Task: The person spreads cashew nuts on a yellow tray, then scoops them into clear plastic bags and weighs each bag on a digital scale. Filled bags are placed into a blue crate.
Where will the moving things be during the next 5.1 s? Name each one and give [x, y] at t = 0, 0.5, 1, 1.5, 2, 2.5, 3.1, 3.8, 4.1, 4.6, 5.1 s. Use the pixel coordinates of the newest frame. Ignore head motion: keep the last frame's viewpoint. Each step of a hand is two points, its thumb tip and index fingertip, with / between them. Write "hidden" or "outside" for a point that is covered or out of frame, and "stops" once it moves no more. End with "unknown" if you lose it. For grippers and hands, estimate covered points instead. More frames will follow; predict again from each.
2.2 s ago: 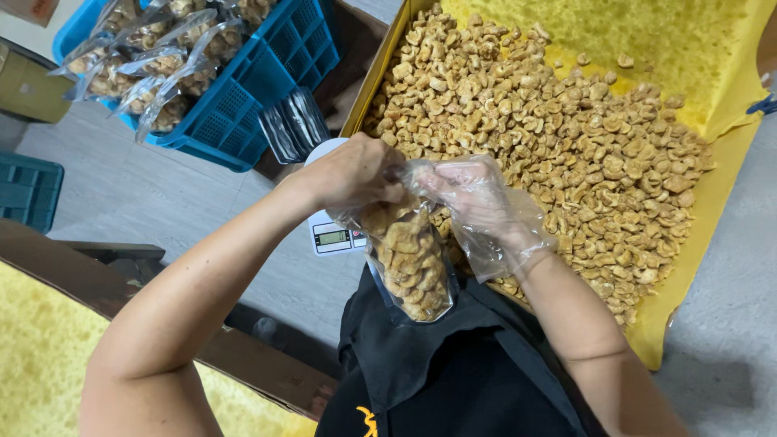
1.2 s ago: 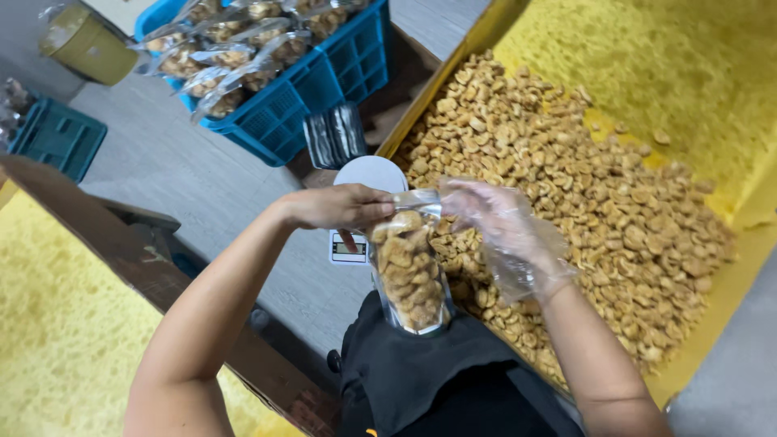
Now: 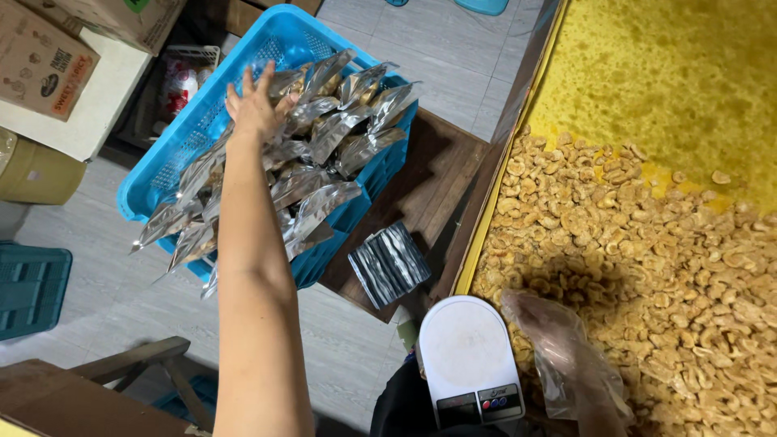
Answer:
clear plastic pouch of nuts: [283, 86] [269, 98] stops
clear plastic pouch with silver back: hidden hidden [366, 270] [401, 320] [700, 416] [696, 342] [631, 293] [618, 280] [603, 268] [648, 285] [665, 331]
left hand: [291, 99]/[272, 63] [350, 261]/[350, 268] [369, 268]/[370, 267] [398, 298]/[396, 277] [730, 387]/[702, 394] [674, 369]/[678, 336] [621, 333]/[618, 332] [624, 329]/[633, 318] [632, 332]/[650, 317] [596, 312]/[617, 279] [587, 288]/[568, 271]
right hand: [522, 310]/[516, 302] [515, 301]/[506, 288] [536, 329]/[526, 316] [584, 336]/[599, 299] [685, 329]/[727, 302] [693, 326]/[688, 308] [665, 349]/[647, 343] [632, 324]/[621, 320] [637, 317]/[624, 326] [667, 322]/[655, 319] [764, 385]/[749, 362]

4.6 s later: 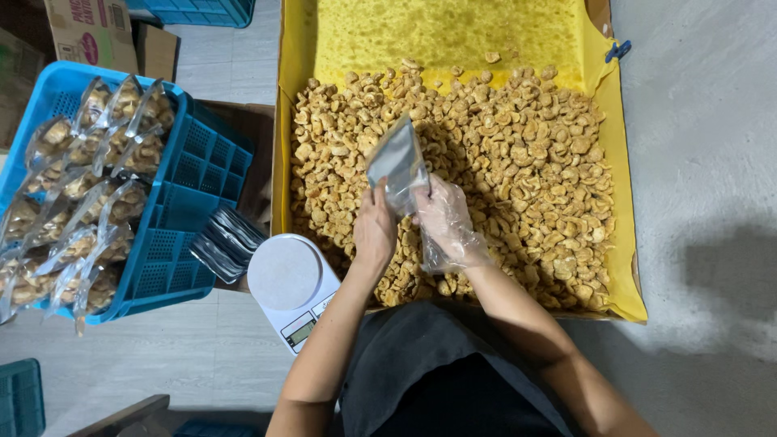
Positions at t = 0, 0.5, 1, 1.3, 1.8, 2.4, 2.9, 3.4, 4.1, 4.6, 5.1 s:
clear plastic pouch with silver back: [398, 164] [395, 192] [406, 204] [410, 212] [437, 199] [412, 140] [280, 181] [269, 206] [392, 189] [430, 178] [417, 181]
handful of cashew nuts: hidden hidden hidden hidden hidden hidden hidden [401, 179] [461, 181] [459, 167] hidden
left hand: [382, 206]/[377, 171] [337, 186]/[335, 180] [361, 187]/[362, 192] [367, 194]/[366, 189] [359, 188]/[369, 194] [395, 155]/[416, 142] [262, 207]/[272, 166] [257, 232]/[253, 184] [390, 206]/[384, 163] [452, 196]/[434, 147] [398, 186]/[410, 166]
right hand: [416, 187]/[413, 190] [443, 198]/[438, 186] [442, 217]/[442, 222] [439, 223]/[447, 235] [523, 219]/[506, 199] [414, 152]/[411, 160] [351, 225]/[341, 170] [396, 202]/[378, 175] [467, 150]/[449, 151] [485, 133]/[478, 115] [489, 131]/[483, 98]

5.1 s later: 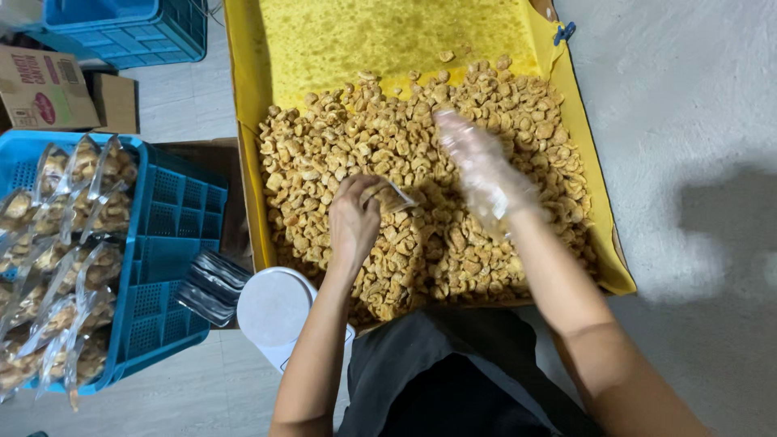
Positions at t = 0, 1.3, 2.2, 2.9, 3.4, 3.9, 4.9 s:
clear plastic pouch with silver back: [388, 197] [390, 201] [403, 188] [344, 216] [344, 211] [352, 201] [390, 191]
handful of cashew nuts: hidden hidden hidden hidden [428, 191] [442, 175] [447, 124]
left hand: [370, 204]/[380, 183] [391, 216]/[385, 185] [408, 203]/[395, 166] [328, 237]/[331, 194] [330, 235]/[331, 193] [344, 226]/[339, 177] [380, 210]/[375, 167]
right hand: [444, 142]/[435, 109] [458, 144]/[436, 140] [446, 111]/[433, 107] [414, 171]/[439, 141] [435, 208]/[419, 172] [415, 185]/[422, 175] [411, 132]/[426, 98]

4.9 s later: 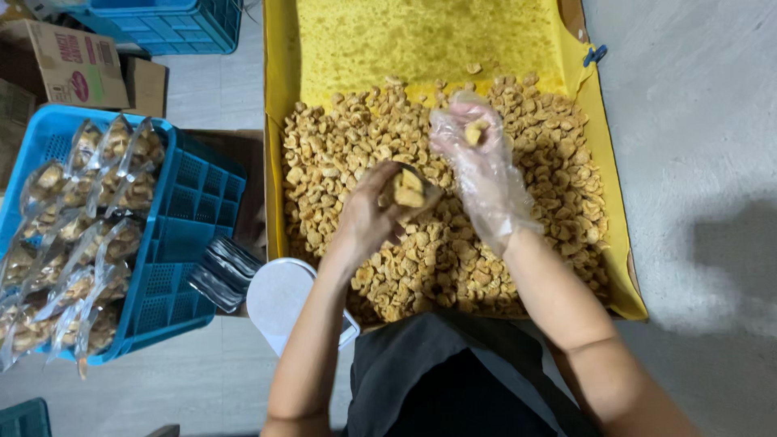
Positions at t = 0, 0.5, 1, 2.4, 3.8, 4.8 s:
clear plastic pouch with silver back: [410, 193] [394, 193] [391, 190] [397, 188] [315, 253] [233, 338]
handful of cashew nuts: [475, 132] [446, 148] hidden hidden hidden hidden
left hand: [399, 211]/[398, 169] [397, 201]/[393, 166] [391, 198]/[389, 162] [387, 203]/[392, 161] [295, 268]/[298, 229] [204, 360]/[154, 334]
right hand: [439, 137]/[456, 105] [463, 138]/[449, 120] [494, 126]/[493, 113] [457, 180]/[441, 158] [435, 211]/[423, 197] [399, 241]/[393, 229]

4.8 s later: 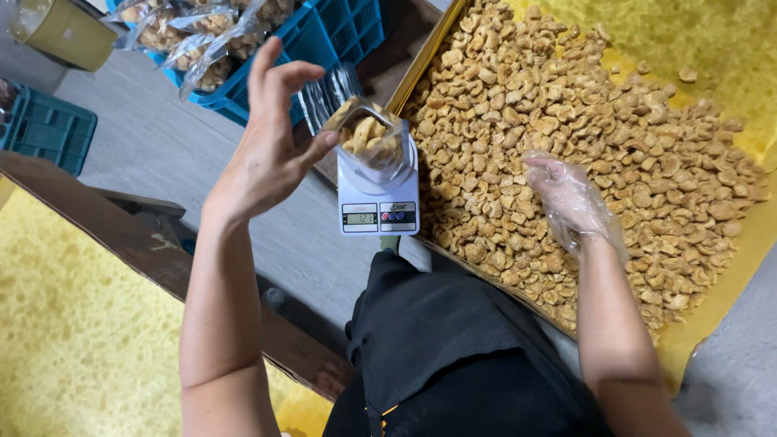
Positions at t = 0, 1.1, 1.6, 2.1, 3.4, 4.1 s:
clear plastic pouch with silver back: [371, 141] [566, 60] [554, 88] [539, 85] stops
left hand: [339, 140]/[315, 85] outside/[518, 9] [502, 61]/[504, 79] [492, 81]/[481, 78] [501, 34]/[505, 28] [513, 51]/[511, 54]
right hand: [527, 176]/[524, 163] [567, 146]/[528, 114] [577, 157]/[555, 116] [561, 154]/[546, 126] [553, 148]/[526, 132] [651, 173]/[635, 168]

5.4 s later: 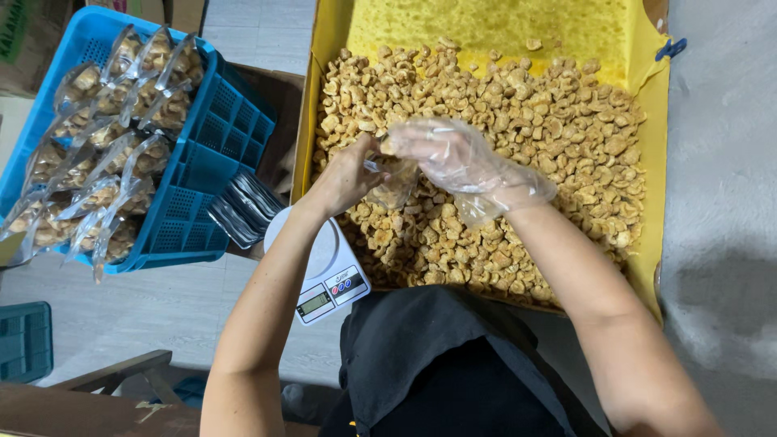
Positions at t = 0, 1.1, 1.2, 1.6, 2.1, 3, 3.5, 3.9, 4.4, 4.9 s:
clear plastic pouch with silver back: [391, 177] [396, 174] [392, 174] [389, 177] [390, 171] [419, 258] [427, 270] [425, 263] [425, 269] [419, 263]
left hand: [382, 175]/[377, 155] [393, 158]/[378, 158] [393, 159]/[388, 155] [390, 147]/[382, 154] [389, 143]/[386, 139] [404, 224]/[415, 210] [420, 223]/[425, 201] [419, 223]/[417, 211] [416, 206]/[414, 201] [418, 185]/[419, 202]
right hand: [417, 154]/[396, 153] [418, 156]/[409, 156] [414, 156]/[406, 156] [418, 152]/[405, 155] [418, 151]/[406, 150] [469, 198]/[432, 178] [468, 233]/[435, 198] [495, 181]/[451, 156] [447, 234]/[430, 212] [471, 213]/[441, 191]

